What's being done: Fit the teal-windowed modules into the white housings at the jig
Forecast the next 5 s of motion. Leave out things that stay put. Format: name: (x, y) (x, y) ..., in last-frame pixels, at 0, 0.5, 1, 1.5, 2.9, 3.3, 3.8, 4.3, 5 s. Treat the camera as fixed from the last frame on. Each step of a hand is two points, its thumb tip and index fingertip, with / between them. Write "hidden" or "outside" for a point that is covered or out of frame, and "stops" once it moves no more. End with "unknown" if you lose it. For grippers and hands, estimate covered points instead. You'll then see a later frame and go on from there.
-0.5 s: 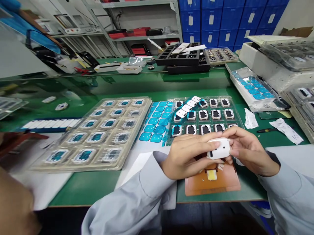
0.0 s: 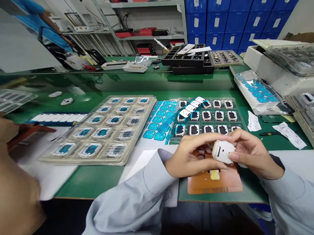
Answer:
white housing with teal-windowed module: (223, 151) (218, 155) (220, 156) (220, 157) (216, 155) (218, 156) (219, 163) (223, 163) (219, 158)
white adhesive liner piece: (224, 152) hidden hidden hidden hidden hidden hidden hidden (255, 154)
left hand: (229, 172)/(233, 139) (226, 165)/(239, 135) (226, 167)/(243, 138) (228, 169)/(243, 141) (225, 154)/(236, 144) (226, 163)/(235, 150) (225, 168)/(226, 158) (224, 173)/(226, 163) (219, 161)/(217, 150)
right hand: (228, 156)/(231, 146) (233, 156)/(229, 151) (233, 154)/(227, 153) (236, 154)/(227, 157) (231, 164)/(221, 166) (231, 157)/(226, 151) (227, 159)/(227, 159) (232, 160)/(230, 166) (263, 149)/(259, 154)

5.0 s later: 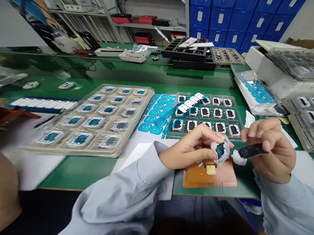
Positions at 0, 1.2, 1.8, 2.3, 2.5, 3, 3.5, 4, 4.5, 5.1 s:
white housing with teal-windowed module: (221, 151) (146, 79) stops
white adhesive liner piece: (252, 151) (238, 133) (242, 153) hidden hidden hidden hidden hidden hidden hidden
blue strip of white stickers: (190, 102) (190, 102) (190, 102) (190, 102) (193, 105) (200, 119) (201, 125) (201, 124) (203, 125) (198, 126)
left hand: (217, 157)/(216, 145) (169, 113)/(166, 107) (176, 106)/(177, 102) (188, 114)/(180, 105) (190, 118)/(180, 108) (199, 127)/(202, 111) (203, 132)/(201, 119) (206, 133)/(202, 117) (206, 122)/(203, 118) (203, 117)/(200, 116)
right hand: (260, 146)/(256, 151) (239, 128)/(240, 130) (239, 151)/(240, 149) (243, 153)/(251, 149) (264, 112)/(270, 119) (211, 120)/(205, 114) (208, 125)/(204, 118) (207, 126)/(204, 117) (209, 124)/(203, 117) (210, 127)/(206, 130)

